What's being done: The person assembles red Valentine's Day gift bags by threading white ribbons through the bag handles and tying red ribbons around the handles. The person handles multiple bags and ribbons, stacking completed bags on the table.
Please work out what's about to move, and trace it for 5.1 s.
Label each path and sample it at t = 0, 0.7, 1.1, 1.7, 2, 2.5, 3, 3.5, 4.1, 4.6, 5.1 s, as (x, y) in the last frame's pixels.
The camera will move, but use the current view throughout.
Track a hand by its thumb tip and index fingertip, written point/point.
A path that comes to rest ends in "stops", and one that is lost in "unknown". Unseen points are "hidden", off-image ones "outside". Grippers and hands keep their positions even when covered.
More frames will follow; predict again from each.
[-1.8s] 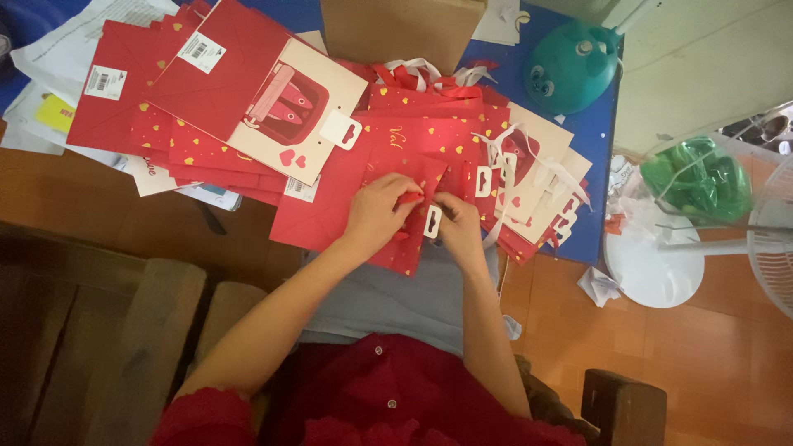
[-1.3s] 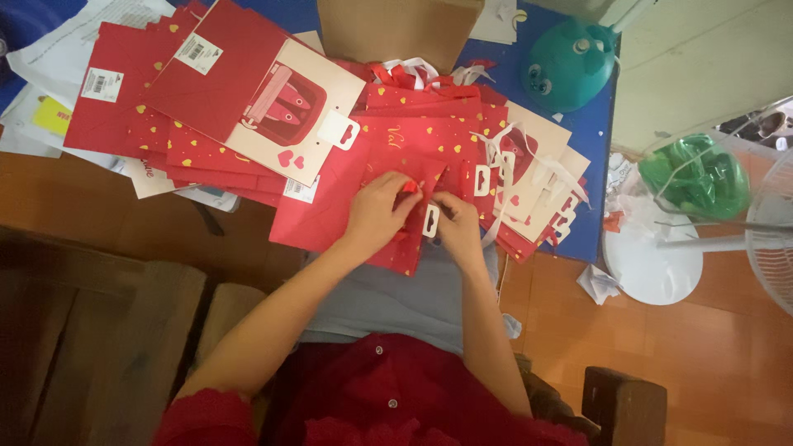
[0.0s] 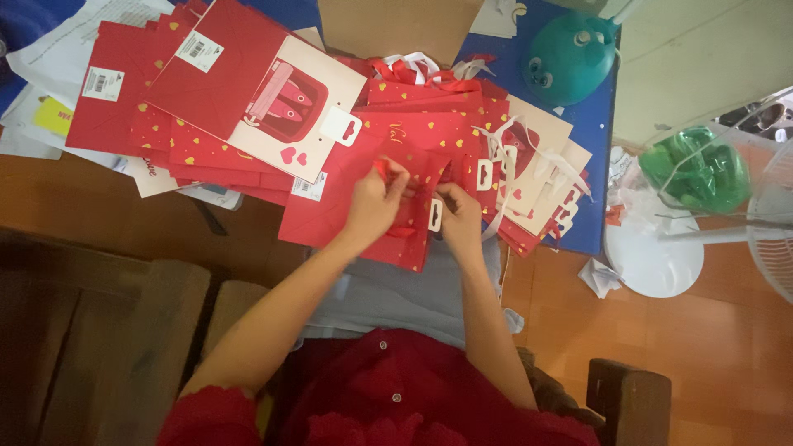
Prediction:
red Valentine's gift bag with gold hearts: (362, 208) (369, 199) (358, 191) stops
red ribbon: (385, 176) (335, 192) (324, 194) (322, 201) (323, 201) (328, 198) (347, 197) (350, 194) (351, 193) (396, 198) (441, 203)
left hand: (407, 173)/(405, 175) (428, 237)/(418, 220) (421, 206)/(409, 201) (425, 212)/(405, 207) stops
right hand: (433, 194)/(430, 195) (443, 192)/(444, 179) (446, 202)/(440, 190) (429, 219)/(421, 206) (429, 211)/(425, 206) (427, 213)/(425, 201) (428, 215)/(427, 198) (433, 211)/(434, 191) (428, 217)/(426, 196) (431, 207)/(429, 191) (441, 198)/(444, 187)

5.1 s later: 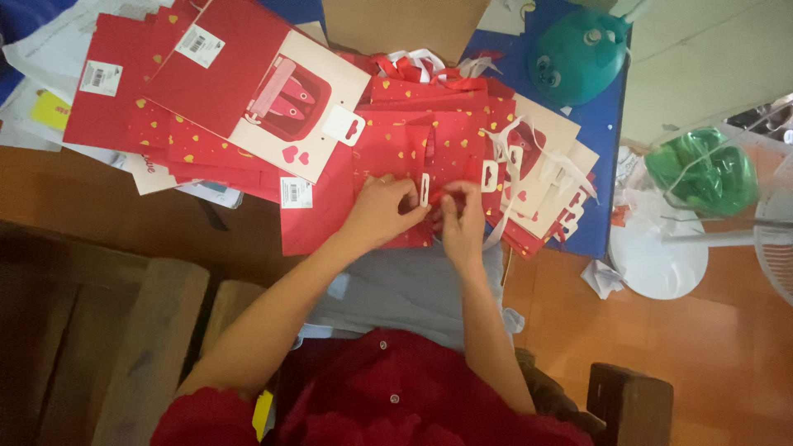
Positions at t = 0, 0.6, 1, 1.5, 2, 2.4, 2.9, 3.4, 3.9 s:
left hand: (425, 208)/(408, 209) (425, 209)/(407, 209) (425, 210)/(407, 211) (425, 217)/(411, 211) (408, 216)/(407, 211) (404, 217)/(401, 201) (401, 221)/(398, 203) (415, 220)/(403, 200) (419, 217)/(406, 197)
right hand: (443, 198)/(447, 187) (440, 203)/(447, 189) (427, 213)/(428, 202) (427, 213)/(430, 198) (429, 214)/(431, 208) (426, 213)/(425, 208) (428, 218)/(422, 212) (427, 223)/(423, 207) (433, 217)/(431, 210)

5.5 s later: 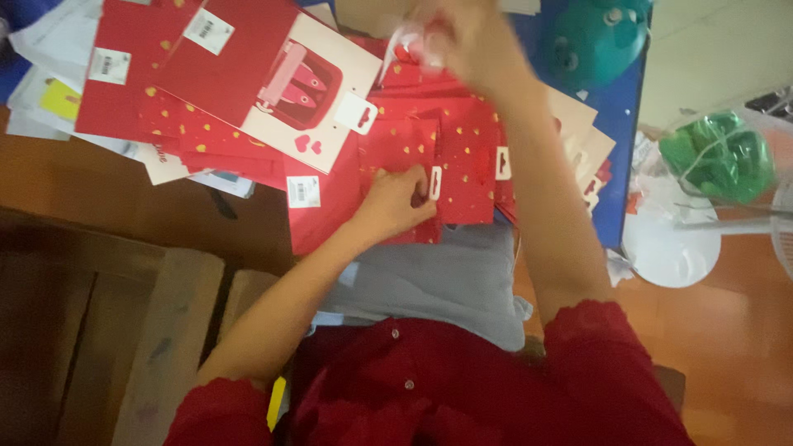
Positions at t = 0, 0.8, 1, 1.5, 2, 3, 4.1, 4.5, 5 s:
red Valentine's gift bag with gold hearts: (364, 183) (452, 157) (508, 182) (385, 166) stops
red ribbon: hidden hidden hidden hidden hidden (439, 185) (423, 173) (422, 163) (424, 161)
left hand: (432, 205)/(420, 193) (429, 187)/(421, 178) (436, 243)/(423, 240) (411, 202)/(410, 183) (436, 192)/(424, 190) (411, 168)/(400, 176) (432, 177)/(425, 164) (420, 153)/(414, 148) (423, 157)/(418, 150)

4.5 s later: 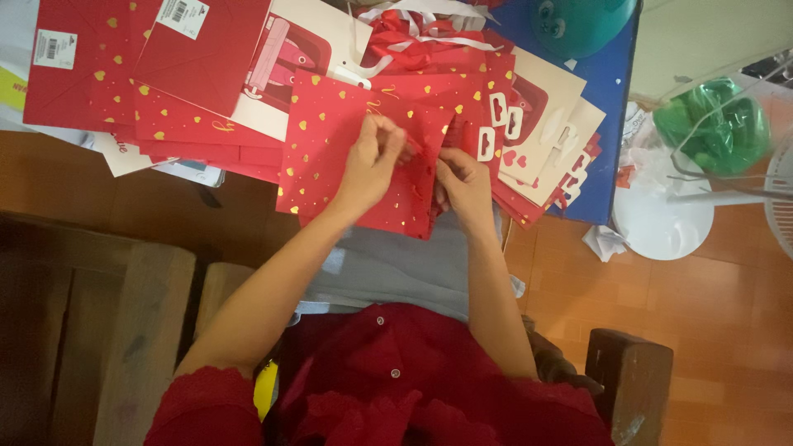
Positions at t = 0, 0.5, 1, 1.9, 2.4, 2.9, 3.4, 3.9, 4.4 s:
red ribbon: (405, 144) (407, 141) (387, 145) (399, 156) (397, 160) stops
left hand: (403, 133)/(396, 129) (406, 137)/(401, 130) (406, 135)/(404, 136) (420, 152)/(413, 147) (424, 157)/(418, 153) (423, 159)/(416, 155) (420, 157)/(415, 150) (415, 156)/(415, 149) (418, 154)/(420, 144)

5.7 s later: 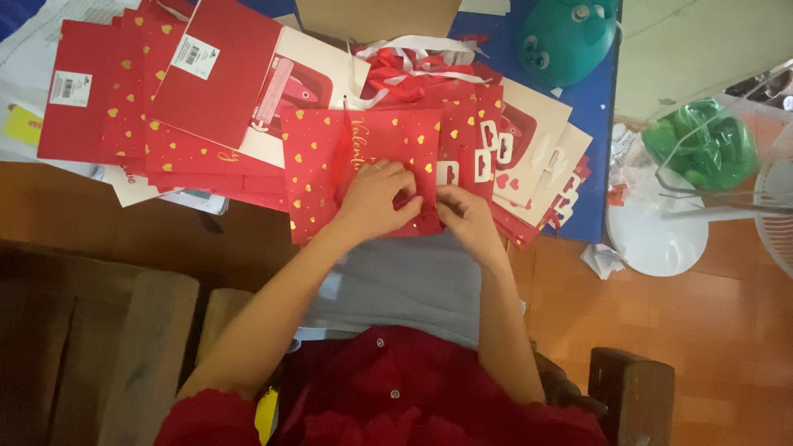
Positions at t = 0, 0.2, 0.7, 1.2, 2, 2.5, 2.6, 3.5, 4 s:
red ribbon: (341, 173) (342, 175) (439, 196) (429, 197) (439, 192) (442, 204) (437, 210) (445, 229) (440, 262)
right hand: (439, 208)/(430, 195) (436, 209)/(430, 198) (452, 186)/(450, 182) (427, 201)/(432, 194) (448, 186)/(452, 178) (450, 189)/(457, 176) (437, 195)/(443, 177) (442, 188)/(444, 182) (427, 200)/(432, 196)

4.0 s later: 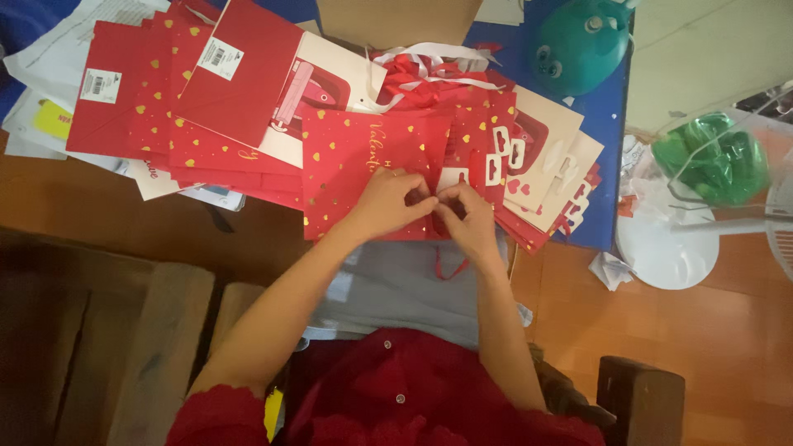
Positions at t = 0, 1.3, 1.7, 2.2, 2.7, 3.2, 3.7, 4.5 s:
red Valentine's gift bag with gold hearts: (377, 175) (373, 177) (370, 181) (370, 176) (376, 179) (383, 169) (320, 114) (252, 100)
red ribbon: hidden hidden hidden hidden (456, 115) (434, 89) (428, 87) (418, 85)
left hand: (434, 204)/(419, 201) (431, 200)/(421, 195) (439, 208)/(423, 203) (431, 206)/(412, 208) (431, 206)/(416, 206) (434, 167)/(437, 176) (379, 168)/(379, 154) (405, 175)/(409, 167)
right hand: (437, 205)/(441, 201) (450, 207)/(442, 191) (445, 206)/(439, 195) (520, 122)/(515, 123) (440, 8)/outside (439, 188)/(452, 148) (407, 113)/(408, 67) (433, 123)/(436, 98)

